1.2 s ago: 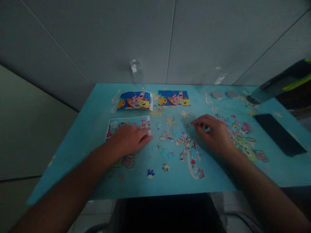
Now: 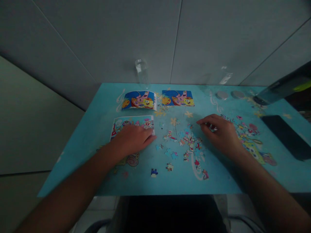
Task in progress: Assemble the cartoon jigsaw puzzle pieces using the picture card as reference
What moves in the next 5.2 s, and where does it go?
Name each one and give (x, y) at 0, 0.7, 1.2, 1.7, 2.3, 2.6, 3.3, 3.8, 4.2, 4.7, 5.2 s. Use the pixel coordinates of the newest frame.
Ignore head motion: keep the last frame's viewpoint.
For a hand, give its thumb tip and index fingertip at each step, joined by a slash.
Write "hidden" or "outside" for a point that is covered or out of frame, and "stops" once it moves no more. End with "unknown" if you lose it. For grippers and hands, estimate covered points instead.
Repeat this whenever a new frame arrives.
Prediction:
red patterned puzzle piece: (205, 174) (205, 174) (208, 172) (212, 171) (214, 172) stops
left hand: (154, 137)/(148, 135) (151, 174)/(148, 175) (148, 193)/(158, 179) (151, 192)/(160, 179) (153, 190)/(162, 179) (151, 189)/(162, 179) (153, 125)/(161, 117) (153, 134)/(161, 131) (154, 136)/(160, 132) stops
right hand: (203, 126)/(197, 124) (210, 150)/(201, 143) (218, 195)/(204, 183) (225, 191)/(212, 179) (228, 187)/(214, 177) (229, 185)/(216, 175) (220, 101)/(211, 101) (203, 116)/(198, 115) (202, 118)/(198, 116) (199, 120)/(195, 117) (198, 120)/(194, 118)

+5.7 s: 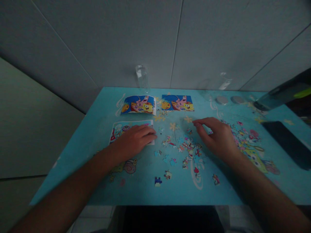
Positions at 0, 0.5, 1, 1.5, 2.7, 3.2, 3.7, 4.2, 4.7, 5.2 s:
light blue puzzle piece: (166, 159) (166, 159) hidden hidden (176, 145) (181, 136) (190, 126) stops
right hand: (198, 126)/(193, 123) (187, 142)/(180, 140) (167, 165)/(161, 162) (170, 162)/(161, 160) (180, 146)/(175, 145) (186, 134)/(182, 134) (196, 125)/(192, 123) (197, 124)/(193, 122) (196, 124)/(192, 123) (193, 125)/(189, 123)

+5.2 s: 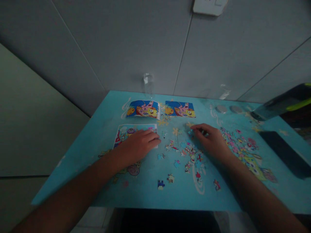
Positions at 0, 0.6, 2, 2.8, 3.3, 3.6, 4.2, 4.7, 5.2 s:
light blue puzzle piece: (190, 132) (189, 136) hidden hidden hidden hidden (189, 128) (185, 137) (184, 136)
light blue puzzle piece: hidden hidden (184, 145) (182, 146) (182, 140) (182, 135) (180, 139) stops
left hand: (155, 145)/(161, 142) (155, 146)/(161, 142) (154, 145)/(160, 143) (156, 145)/(162, 143) (183, 144)/(185, 139) (183, 139)/(185, 135) (182, 138)/(179, 138) (181, 136)/(178, 138) (184, 138)/(180, 137)
right hand: (195, 131)/(191, 129) (194, 136)/(188, 134) (193, 130)/(188, 129) (184, 149)/(182, 147) (187, 144)/(183, 144) (192, 134)/(188, 132) (190, 131)/(188, 130) (188, 137)/(185, 134) (187, 137)/(184, 133)

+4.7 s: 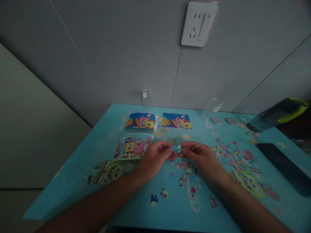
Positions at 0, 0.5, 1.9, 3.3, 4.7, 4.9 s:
light blue puzzle piece: (179, 149) (178, 148) (179, 151) (177, 157) (186, 140) (187, 143)
light blue puzzle piece: (174, 149) (175, 149) (175, 150) (175, 157) (185, 140) (185, 142)
left hand: (175, 148)/(172, 150) (177, 150)/(175, 148) (177, 152)/(176, 150) (179, 159)/(174, 155) (177, 163)/(176, 165) (177, 164)/(176, 165)
right hand: (182, 149)/(180, 146) (181, 149)/(179, 145) (180, 152)/(180, 148) (180, 156)/(179, 161) (186, 137)/(190, 142) (186, 138)/(189, 143)

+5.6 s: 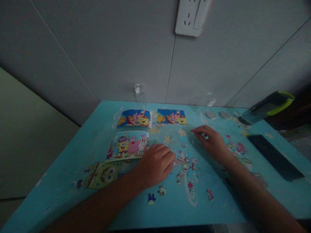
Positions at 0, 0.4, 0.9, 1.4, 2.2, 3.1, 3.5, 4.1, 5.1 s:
light blue puzzle piece: (184, 138) (184, 141) (184, 144) (187, 144) (183, 139) stops
light blue puzzle piece: (181, 138) (181, 140) (182, 143) (185, 143) (181, 139) stops
left hand: (174, 160)/(172, 162) (174, 163)/(175, 164) (175, 166)/(175, 167) (171, 158)/(171, 159) (179, 178)/(176, 179) stops
right hand: (196, 133)/(190, 132) (189, 143)/(179, 139) (195, 149)/(181, 146) (199, 148)/(186, 146) (190, 156)/(189, 155) (191, 153)/(187, 154) (190, 154)/(184, 154) (188, 150)/(187, 150) (188, 151)/(186, 150)

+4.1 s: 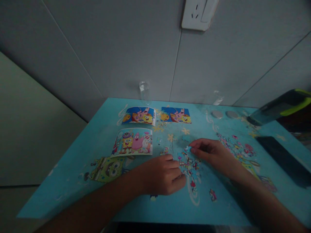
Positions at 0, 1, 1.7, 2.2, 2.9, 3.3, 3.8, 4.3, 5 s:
blue and white puzzle piece: (188, 150) (187, 150) (187, 151) (183, 156) (179, 154) (180, 153) (183, 158) (198, 140) (195, 141)
left hand: (182, 179)/(178, 180) (182, 178)/(178, 178) (182, 163)/(179, 159) (179, 155)/(180, 157) (176, 151)/(179, 149) (179, 156)/(183, 150) (181, 162)/(182, 164) (155, 134)/(156, 133) (161, 142)/(160, 143)
right hand: (192, 149)/(190, 149) (191, 150)/(190, 149) (189, 153)/(188, 153) (182, 163)/(182, 164) (182, 160)/(179, 160) (185, 156)/(182, 158) (185, 155)/(185, 160) (201, 139)/(199, 141) (198, 140)/(196, 139)

